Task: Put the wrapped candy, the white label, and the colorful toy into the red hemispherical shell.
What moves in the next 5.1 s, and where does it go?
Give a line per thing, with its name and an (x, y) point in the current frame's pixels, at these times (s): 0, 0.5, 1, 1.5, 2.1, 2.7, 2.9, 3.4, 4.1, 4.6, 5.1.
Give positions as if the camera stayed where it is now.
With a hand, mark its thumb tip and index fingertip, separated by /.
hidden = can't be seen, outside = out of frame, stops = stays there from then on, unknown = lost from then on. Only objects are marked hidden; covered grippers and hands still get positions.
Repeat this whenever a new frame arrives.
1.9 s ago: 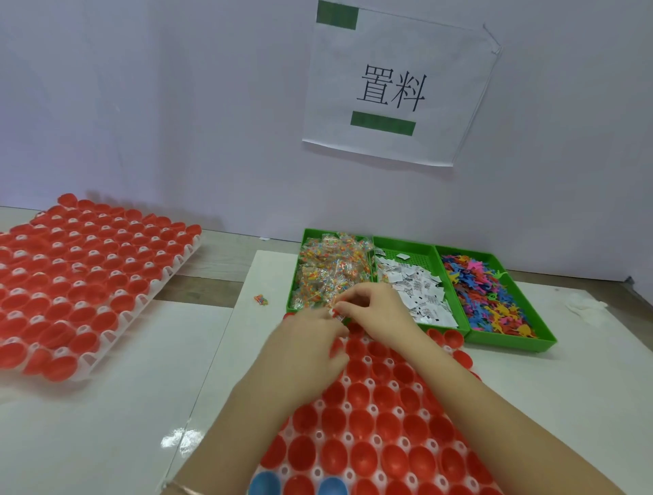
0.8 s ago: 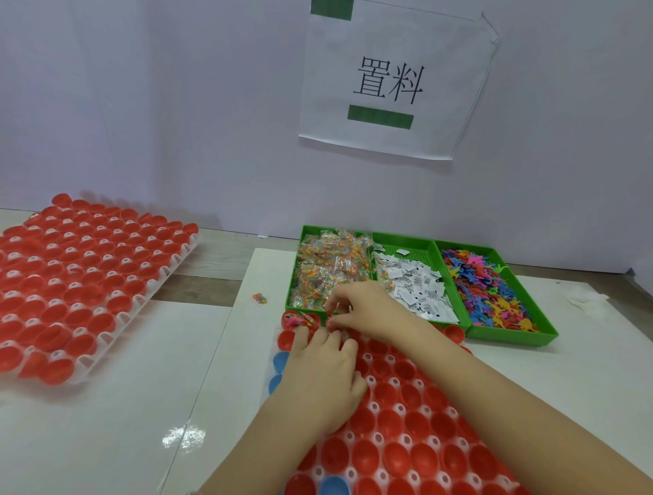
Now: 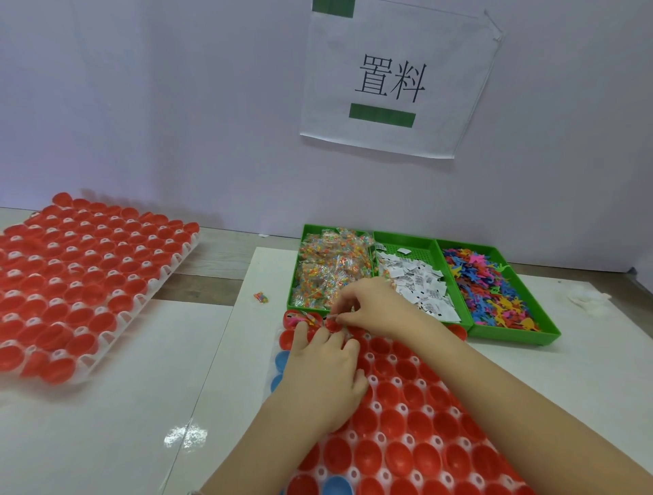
white label: hidden hidden hidden hidden hidden (332, 269) (313, 290) (292, 265) (301, 263) (404, 271) (418, 271)
wrapped candy: hidden hidden hidden hidden hidden hidden hidden (363, 277) (375, 275) (440, 264) (432, 272)
left hand: (363, 356)/(352, 338) (364, 347)/(369, 321) (477, 338)/(487, 329) (415, 297)/(428, 292) (403, 289)/(409, 288) (343, 271)/(334, 271) (318, 292)/(312, 295) (308, 273)/(302, 272) (294, 254)/(304, 259) (407, 260)/(404, 274) (424, 277)/(418, 270)
right hand: (335, 317)/(330, 315) (373, 301)/(372, 292) (482, 315)/(485, 305) (499, 304)/(493, 300) (504, 317)/(507, 303) (483, 306)/(488, 291) (401, 273)/(401, 263) (364, 267)/(362, 270) (379, 264)/(377, 268) (457, 253)/(455, 255) (438, 261)/(437, 259)

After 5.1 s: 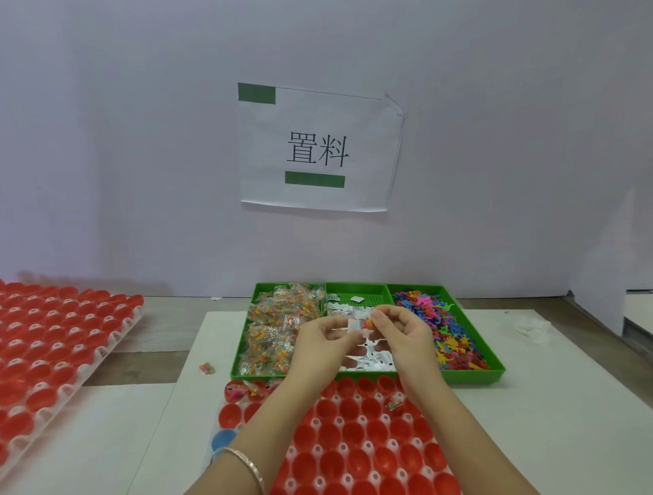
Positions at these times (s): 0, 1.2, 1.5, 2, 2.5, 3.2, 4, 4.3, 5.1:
white label: (355, 326) (308, 341) (315, 351) (326, 365) (320, 378) (315, 369) (307, 363) (295, 354) (296, 371)
wrapped candy: (368, 325) (311, 347) (319, 359) (328, 377) (325, 385) (315, 378) (299, 375) (292, 359) (296, 373)
yellow plastic toy: hidden (439, 350) (424, 314) hidden hidden hidden (317, 365) (300, 357) (298, 367)
left hand: (361, 331)/(356, 324) (302, 352)/(306, 342) (306, 370)/(308, 352) (321, 387)/(337, 371) (316, 388)/(321, 368) (310, 373)/(319, 366) (309, 399)/(291, 363) (297, 372)/(298, 364) (297, 379)/(298, 377)
right hand: (373, 313)/(372, 312) (444, 351)/(448, 365) (423, 314)/(426, 320) (325, 359)/(318, 354) (335, 364)/(317, 356) (316, 361)/(311, 342) (314, 372)/(312, 362) (300, 370)/(303, 365) (294, 372)/(295, 367)

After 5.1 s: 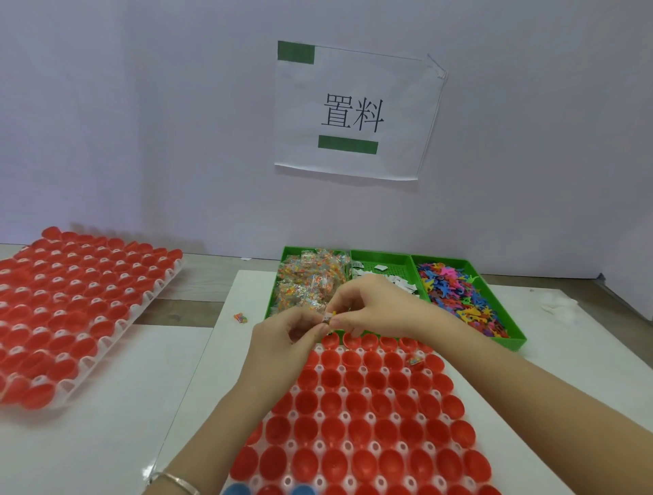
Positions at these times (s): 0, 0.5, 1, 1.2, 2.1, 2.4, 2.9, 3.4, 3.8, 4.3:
white label: (328, 318) (327, 328) (327, 337) (328, 337) hidden hidden hidden (327, 337) stops
wrapped candy: (328, 320) (331, 322) (327, 340) hidden hidden hidden hidden (328, 341) (325, 337) (329, 340)
yellow plastic toy: (330, 315) (331, 320) (330, 337) (329, 337) hidden hidden hidden (332, 331) stops
left hand: (328, 326)/(330, 323) (352, 388)/(350, 354) (352, 388)/(351, 339) (352, 392)/(351, 336) (360, 392)/(354, 337) (364, 390)/(352, 333) (366, 391)/(357, 329) (329, 377)/(339, 343) (330, 323)/(327, 309) (330, 324)/(327, 321)
right hand: (326, 319)/(326, 316) (332, 319)/(332, 315) (331, 326)/(328, 326) (335, 326)/(333, 329) (331, 328)/(323, 329) (328, 334)/(323, 332) (328, 328)/(321, 332) (329, 340)/(327, 323) (341, 327)/(342, 325) (338, 331)/(331, 327)

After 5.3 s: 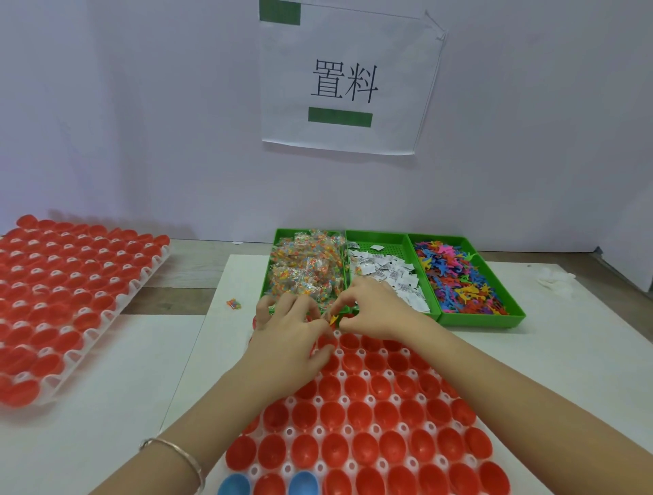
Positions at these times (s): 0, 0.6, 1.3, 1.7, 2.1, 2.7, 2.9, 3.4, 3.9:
white label: hidden hidden (389, 287) (410, 257) (395, 268) (387, 290) (381, 301) (377, 290) (349, 290)
wrapped candy: hidden hidden (335, 283) (323, 262) (355, 266) (380, 292) (376, 305) (372, 293) (344, 293)
left hand: (338, 340)/(335, 328) (298, 287)/(305, 285) (343, 285)/(334, 275) (314, 260)/(324, 257) (343, 256)/(339, 242) (378, 288)/(372, 271) (375, 291)/(366, 273) (372, 298)/(368, 288) (342, 292)/(339, 286)
right hand: (334, 321)/(324, 313) (373, 262)/(366, 258) (392, 286)/(392, 290) (419, 259)/(416, 257) (406, 266)/(398, 265) (396, 283)/(403, 273) (391, 293)/(401, 271) (428, 272)/(428, 264) (460, 292)/(459, 293)

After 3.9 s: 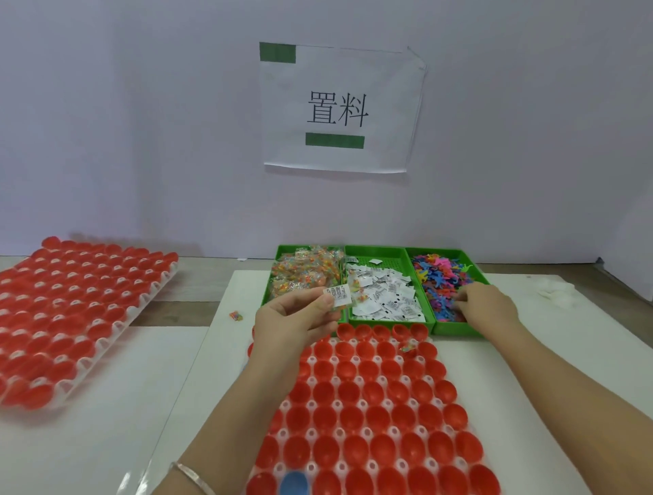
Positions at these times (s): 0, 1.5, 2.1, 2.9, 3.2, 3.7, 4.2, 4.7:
white label: (339, 296) (367, 308) (344, 305) hidden hidden hidden hidden hidden
wrapped candy: (334, 299) (364, 303) (342, 302) hidden hidden hidden hidden hidden
yellow plastic toy: hidden (362, 299) (340, 295) (339, 331) stops
left hand: (332, 297)/(329, 293) (365, 301)/(370, 290) (340, 298)/(337, 288) (355, 360)/(354, 339) (359, 359)/(353, 348) (361, 360)/(351, 355) (355, 361)/(352, 349) (360, 361)/(359, 346)
right hand: (455, 302)/(454, 303) (371, 309)/(371, 296) (346, 295)/(345, 289) (343, 322)/(333, 318) (343, 322)/(333, 319) (337, 329)/(330, 326) (340, 328)/(336, 323) (344, 321)/(338, 323)

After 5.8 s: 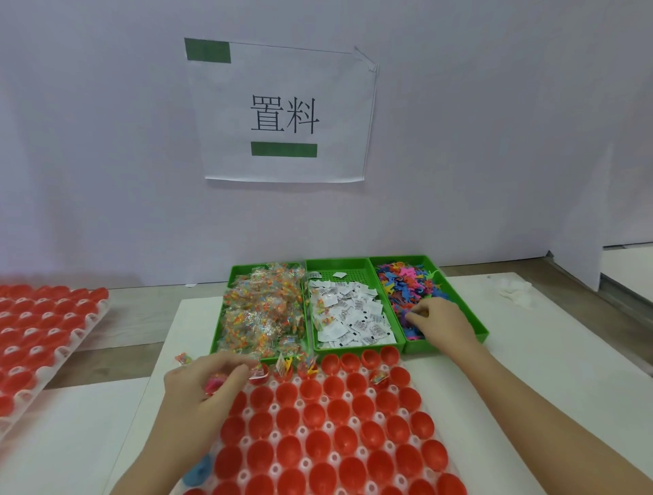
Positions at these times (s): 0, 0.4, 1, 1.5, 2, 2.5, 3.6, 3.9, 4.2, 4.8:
blue plastic toy: (408, 315) (457, 305) (475, 332) (424, 321) (400, 337) (412, 338) (347, 331) (323, 337) (323, 343) (332, 330)
white label: hidden hidden (340, 320) (343, 304) (398, 343) (411, 345) (348, 339) (324, 344) (326, 352) (331, 353)
wrapped candy: hidden hidden hidden hidden hidden hidden (284, 327) (315, 334) (314, 349) (322, 340)
left hand: (243, 371)/(259, 370) (278, 315)/(292, 310) (340, 321)/(343, 316) (347, 293)/(347, 302) (393, 337)/(403, 347) (293, 317)/(288, 314) (270, 334)/(276, 318) (314, 341)/(322, 332) (327, 356)/(329, 338) (325, 363)/(324, 344)
right hand: (406, 312)/(410, 316) (451, 309)/(451, 306) (479, 335)/(480, 329) (429, 326)/(431, 317) (407, 342)/(403, 335) (414, 342)/(417, 334) (362, 345)/(351, 314) (334, 347)/(325, 323) (332, 348)/(324, 333) (343, 336)/(338, 323)

